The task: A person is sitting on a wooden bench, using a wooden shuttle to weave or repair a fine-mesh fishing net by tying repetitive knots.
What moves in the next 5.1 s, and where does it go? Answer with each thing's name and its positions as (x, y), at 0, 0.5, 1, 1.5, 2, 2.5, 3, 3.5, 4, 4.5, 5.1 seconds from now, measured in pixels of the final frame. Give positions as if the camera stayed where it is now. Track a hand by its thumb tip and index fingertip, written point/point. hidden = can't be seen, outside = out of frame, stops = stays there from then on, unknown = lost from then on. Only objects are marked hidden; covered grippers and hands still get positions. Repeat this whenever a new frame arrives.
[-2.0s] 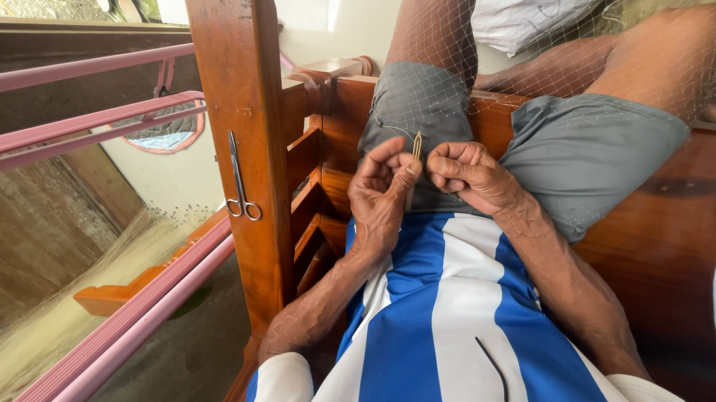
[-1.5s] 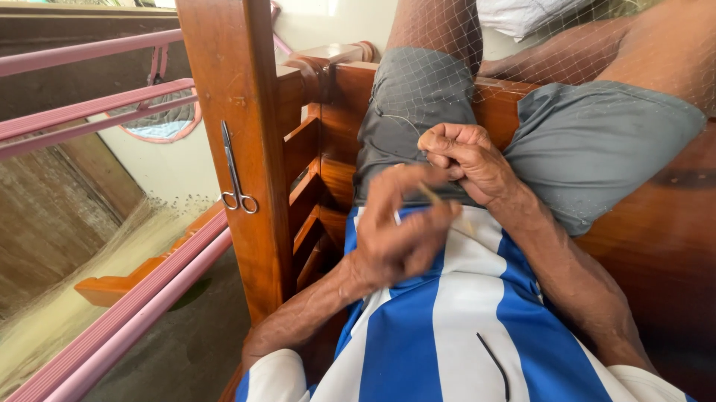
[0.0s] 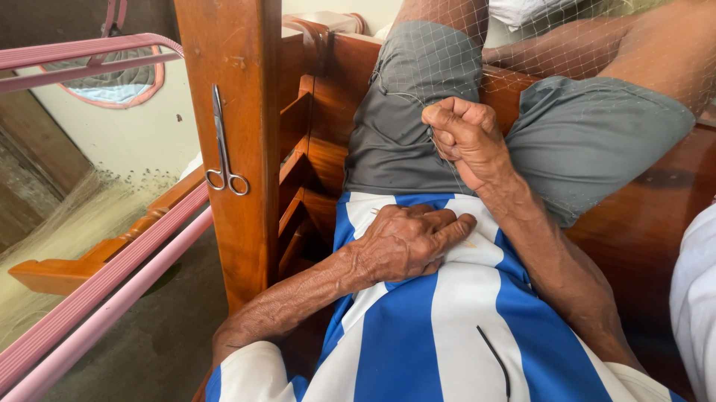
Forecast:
wooden netting shuttle: hidden (443, 228) (452, 226) (507, 226) (457, 176) (411, 130) (412, 127) (429, 143) (437, 157) stops
fine-mesh fishing net: (492, 50) (500, 48) (493, 47) (488, 48) (487, 49) (485, 54) (483, 52) (500, 52) (503, 71) stops
left hand: (450, 233)/(469, 217) (457, 213)/(473, 212) (448, 217)/(459, 206) (492, 220)/(490, 222) (399, 91)/(412, 52) (397, 140)/(409, 135) (402, 135)/(410, 131) (425, 148)/(432, 139) (433, 166)/(441, 157) stops
right hand: (429, 110)/(426, 118) (448, 111)/(446, 86) (445, 112)/(442, 109) (444, 122)/(444, 115) (454, 109)/(442, 118) (452, 121)/(444, 125) (449, 131)/(444, 126) (454, 149)/(452, 144) (459, 163)/(460, 156) stops

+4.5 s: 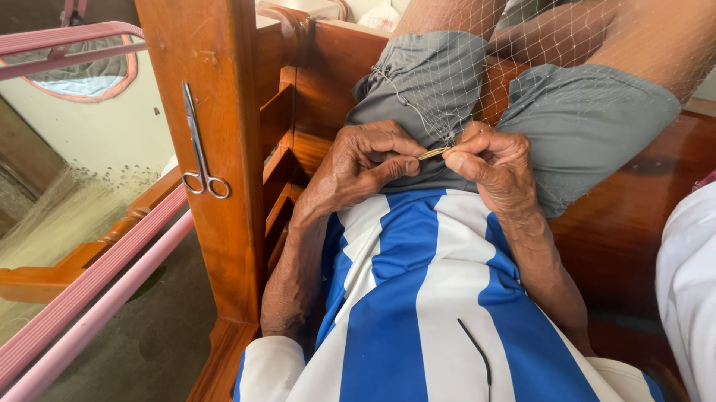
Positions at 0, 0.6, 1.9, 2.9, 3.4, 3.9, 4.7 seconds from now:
wooden netting shuttle: (425, 155) (425, 155) (473, 103) (389, 201) (490, 234) (481, 234) (416, 137)
fine-mesh fishing net: (490, 61) (491, 61) (513, 46) (492, 63) (478, 67) (479, 64) (469, 74)
left hand: (421, 163)/(429, 150) (423, 166)/(430, 151) (471, 110)/(475, 100) (407, 204)/(429, 203) (478, 231)/(485, 228) (484, 223)/(490, 226) (410, 137)/(400, 141)
right hand: (448, 159)/(451, 151) (443, 161)/(448, 151) (429, 145)/(439, 151) (469, 121)/(459, 133) (458, 130)/(446, 143) (449, 124)/(450, 148) (461, 129)/(461, 150)

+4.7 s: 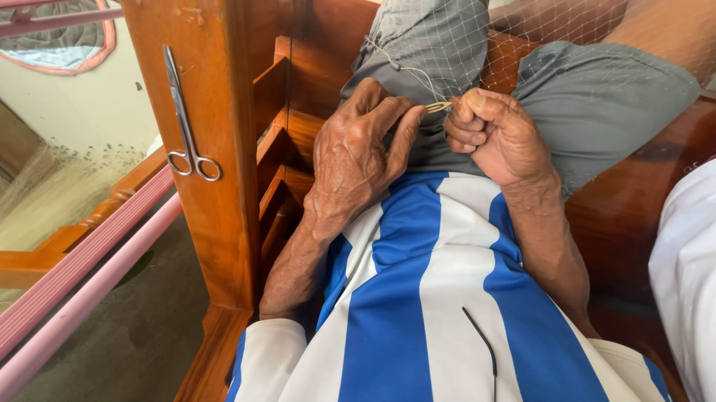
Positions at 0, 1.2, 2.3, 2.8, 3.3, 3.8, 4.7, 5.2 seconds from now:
wooden netting shuttle: (427, 109) (378, 88) (372, 83) (380, 87) (412, 113) (440, 109) (435, 129) (393, 99)
fine-mesh fishing net: (487, 40) (455, 54) (442, 60) (452, 62) (464, 73) (457, 73) stops
left hand: (422, 108)/(409, 114) (424, 106)/(432, 114) (418, 104)/(418, 117) (425, 109)/(422, 120) (404, 112)/(402, 114) (435, 112)/(415, 125) (428, 123)/(422, 144) (434, 115)/(435, 109)
right hand: (474, 102)/(472, 126) (441, 123)/(446, 119) (431, 119)/(433, 100) (456, 125)/(447, 125) (474, 109)/(464, 113) (476, 105)/(466, 109) (473, 106)/(466, 110) (472, 112)/(463, 116)

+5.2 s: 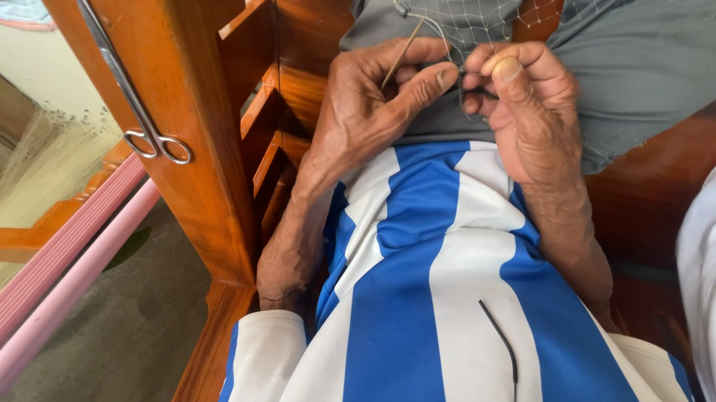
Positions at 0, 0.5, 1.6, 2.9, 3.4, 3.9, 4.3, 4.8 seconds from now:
wooden netting shuttle: (401, 56) (396, 51) (398, 61) (422, 87) (415, 84) (412, 85) (411, 81) (411, 79)
fine-mesh fishing net: (483, 20) (473, 20) (473, 27) (470, 30) (468, 15) (468, 27) (465, 33) (459, 36)
left hand: (454, 78)/(456, 68) (454, 78)/(447, 98) (452, 92)/(455, 92) (461, 99)/(460, 118) (454, 98)/(442, 127) (456, 99)/(454, 117) (457, 98)/(461, 103) (454, 96)/(458, 102)
right hand: (503, 70)/(490, 75) (471, 112)/(467, 49) (491, 65)/(478, 85) (477, 88)/(464, 89) (464, 78)/(455, 73) (480, 71)/(467, 77) (474, 103)/(458, 78) (467, 109)/(482, 81)

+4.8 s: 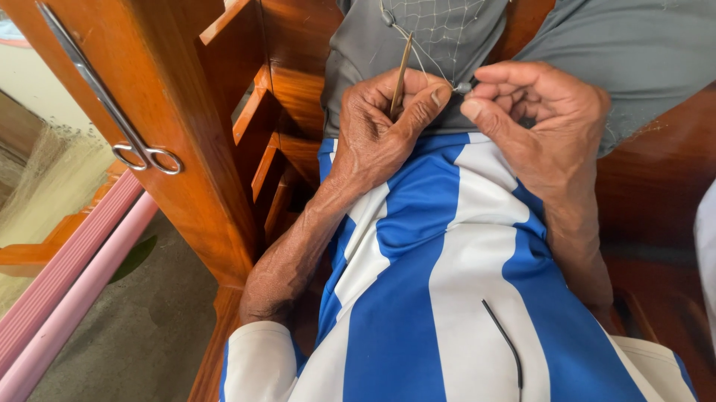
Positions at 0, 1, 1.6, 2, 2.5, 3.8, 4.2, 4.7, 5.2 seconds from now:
wooden netting shuttle: (401, 76) (402, 74) (393, 70) (389, 70) (389, 70) (388, 69) (393, 71) (390, 69) (387, 62)
fine-mesh fishing net: (447, 28) (445, 30) (446, 27) (439, 28) (442, 28) (442, 7) (440, 9) (444, 15) (436, 26)
left hand: (445, 91)/(450, 96) (439, 90)/(445, 102) (434, 90)/(443, 96) (430, 88)/(441, 98) (431, 88)/(441, 100) (429, 89)/(432, 103) (432, 89)/(428, 107) (429, 91)/(427, 108) (430, 86)/(430, 100)
right hand: (461, 102)/(475, 73) (474, 85)/(457, 95) (440, 110)/(454, 94) (463, 92)/(448, 106) (460, 96)/(454, 105) (457, 66)/(442, 73) (439, 81)/(446, 82) (456, 64)/(451, 80) (499, 49)/(486, 46)

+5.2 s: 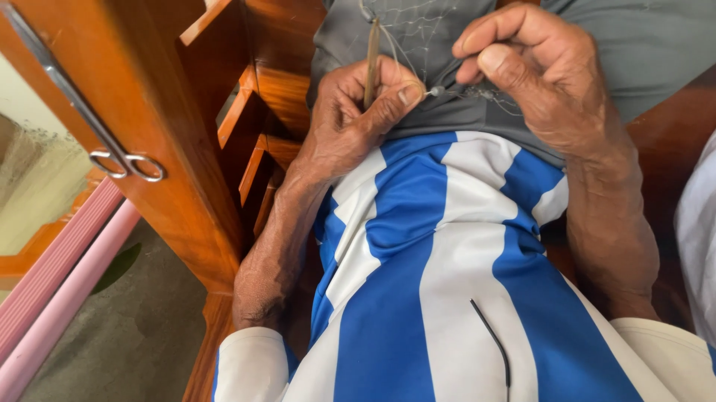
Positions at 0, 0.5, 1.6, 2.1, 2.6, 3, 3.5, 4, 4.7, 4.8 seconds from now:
fine-mesh fishing net: (420, 28) (419, 21) (422, 11) (420, 16) (423, 17) (429, 19) (434, 21) (432, 16) outside outside
right hand: (482, 51)/(469, 47) (492, 103)/(485, 52) (485, 100)/(483, 68) (411, 100)/(449, 90) (439, 87)/(448, 86) (462, 73)/(467, 80) (464, 72)/(458, 75) (449, 102)/(445, 74) (445, 63)/(442, 67) (450, 67)/(446, 80)

